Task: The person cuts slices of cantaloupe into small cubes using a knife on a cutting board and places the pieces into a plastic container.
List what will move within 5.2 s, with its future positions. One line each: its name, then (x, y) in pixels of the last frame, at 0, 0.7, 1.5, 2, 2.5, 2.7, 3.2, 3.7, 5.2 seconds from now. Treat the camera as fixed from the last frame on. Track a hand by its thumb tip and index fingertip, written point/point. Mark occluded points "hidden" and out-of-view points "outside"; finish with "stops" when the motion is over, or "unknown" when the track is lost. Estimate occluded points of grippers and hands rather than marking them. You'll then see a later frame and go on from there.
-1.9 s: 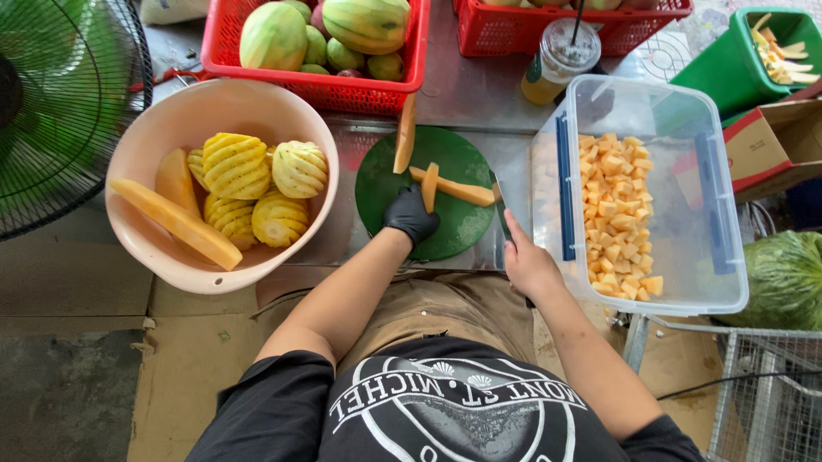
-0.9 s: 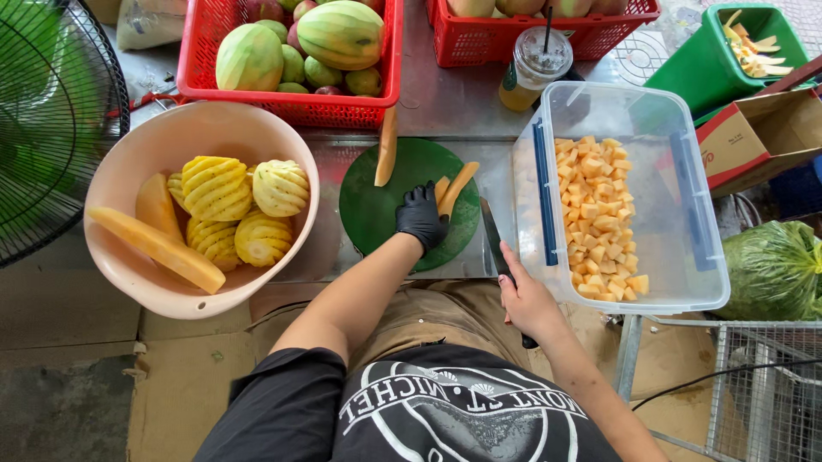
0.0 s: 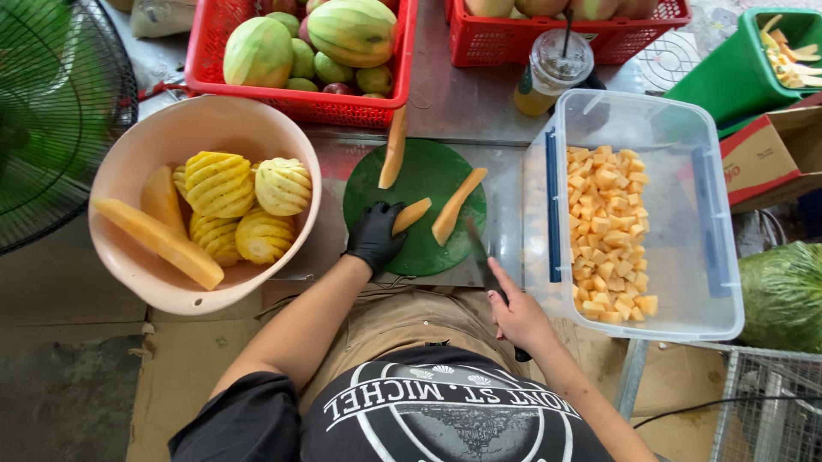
kitchen knife with black handle: (489, 273) (503, 280) (478, 245) (455, 214) (447, 222) (445, 218) (435, 219) (426, 223) (412, 224)
shorter cantaloupe strip: (408, 217) (453, 181) (435, 201) (430, 198) (429, 206) (427, 204) (423, 204) (418, 204) (412, 204)
longer cantaloupe strip: (457, 205) (456, 194) (440, 214) (433, 211) (434, 218) (431, 218) (427, 219) stops
left hand: (402, 234)/(401, 206) (454, 202)/(445, 171) (436, 226)/(427, 191) (430, 224)/(422, 191) (427, 227)/(419, 191) (425, 232)/(411, 194) (420, 230)/(406, 198) (415, 236)/(400, 201) (394, 249)/(387, 225)
right hand: (488, 299)/(487, 261) (501, 299)/(509, 264) (475, 265)/(478, 229) (465, 237)/(460, 204) (453, 239)/(446, 204) (458, 239)/(452, 204) (447, 248)/(436, 214) (438, 245)/(425, 211) (429, 250)/(416, 214)

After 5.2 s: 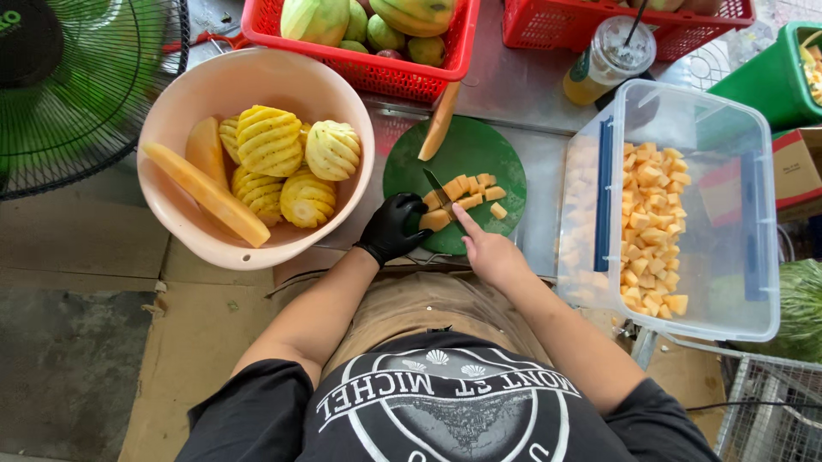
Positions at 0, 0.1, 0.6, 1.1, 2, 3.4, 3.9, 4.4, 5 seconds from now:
kitchen knife with black handle: (452, 210) (450, 216) (450, 237) (529, 267) (477, 235) (486, 236) (492, 225) (680, 194) (554, 262)
shorter cantaloupe strip: (453, 190) (454, 188) (454, 190) (454, 190) (479, 188) (471, 188) (478, 172) (683, 130) hidden
longer cantaloupe strip: (460, 207) (459, 204) (458, 207) (464, 207) (488, 196) (476, 199) (484, 185) (684, 141) hidden
left hand: (428, 234)/(424, 209) (427, 232)/(421, 208) (424, 234)/(414, 222) (430, 207)/(421, 185) (480, 193)/(481, 182) (488, 205)/(476, 169) (487, 177)/(486, 158) (694, 138)/(696, 109) (500, 198)/(495, 185)
right hand: (466, 239)/(458, 201) (467, 247)/(457, 209) (468, 261)/(453, 225) (530, 272)/(540, 244) (473, 239)/(474, 206) (485, 239)/(489, 215) (489, 228)/(491, 200) (675, 201)/(698, 173) (561, 269)/(566, 233)

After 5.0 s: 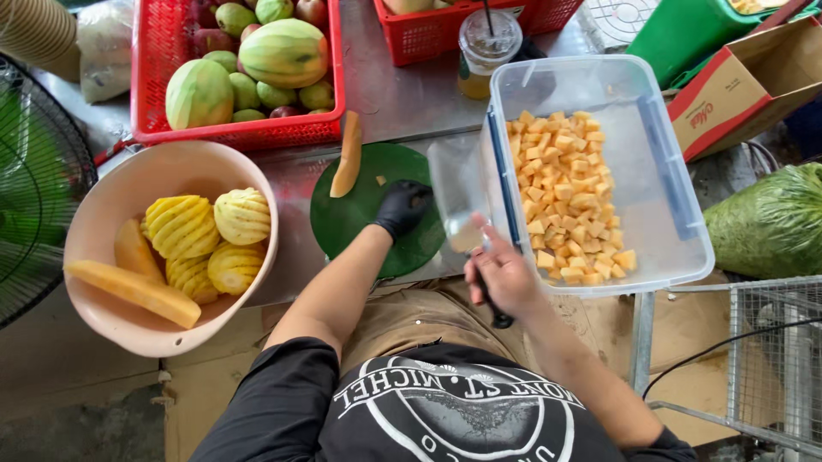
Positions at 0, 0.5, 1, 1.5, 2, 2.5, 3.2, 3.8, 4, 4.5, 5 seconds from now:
kitchen knife with black handle: (473, 250) (452, 246) (429, 249) (607, 274) (453, 234) (435, 174) (439, 287) (435, 259) (435, 256) (581, 292) (416, 215)
curved cantaloupe slice: (348, 155) (348, 155) (349, 147) (372, 143) (401, 181) (414, 184) (411, 180) (395, 162) (397, 167) (509, 226) (372, 198)
left hand: (431, 199)/(426, 188) (399, 195)/(398, 166) (369, 201)/(371, 176) (352, 193)/(351, 165) (392, 172)/(383, 175) (404, 184)/(399, 207) (404, 184)/(395, 187) (394, 174)/(384, 159) (391, 182)/(381, 156) (495, 236)/(499, 208) (373, 221)/(362, 193)
right hand: (479, 256)/(478, 219) (454, 250)/(456, 229) (438, 251)/(431, 228) (601, 315)/(585, 280) (463, 247)/(464, 206) (438, 179)/(438, 148) (449, 291)/(437, 259) (449, 279)/(429, 246) (448, 272)/(429, 240) (570, 295)/(576, 261) (423, 237)/(416, 198)

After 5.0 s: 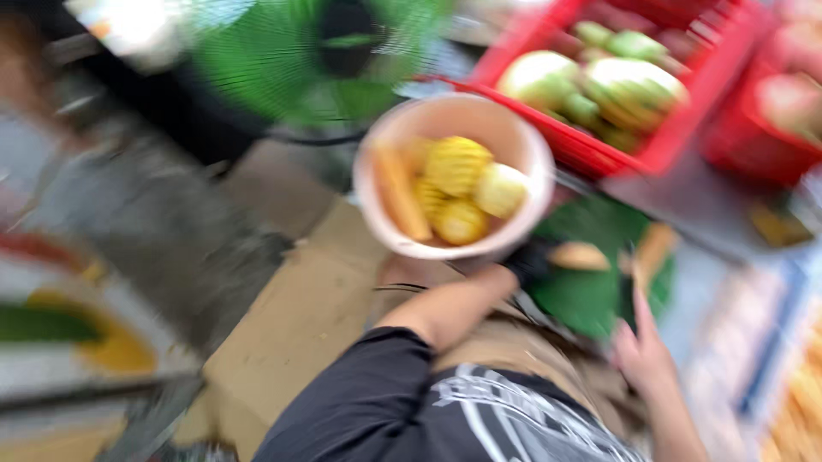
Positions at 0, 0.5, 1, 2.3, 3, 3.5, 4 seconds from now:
kitchen knife with black handle: (628, 305) (619, 285) (597, 293) (580, 277) (554, 283) (586, 334) (576, 311)
curved cantaloupe slice: (575, 257) (576, 258) (566, 255) (568, 256) (566, 253) (581, 252) (594, 255)
left hand: (569, 275)/(580, 248) (548, 266)/(557, 242) (546, 265)/(555, 241) (531, 270)/(536, 243) (527, 266)/(523, 252) (572, 259)/(579, 235) (593, 251)/(597, 236)
right hand: (619, 328)/(640, 293) (614, 311)/(627, 278) (598, 313)/(603, 275) (580, 309)/(589, 268) (563, 320)/(558, 280) (588, 343)/(594, 314) (574, 306)/(584, 277)

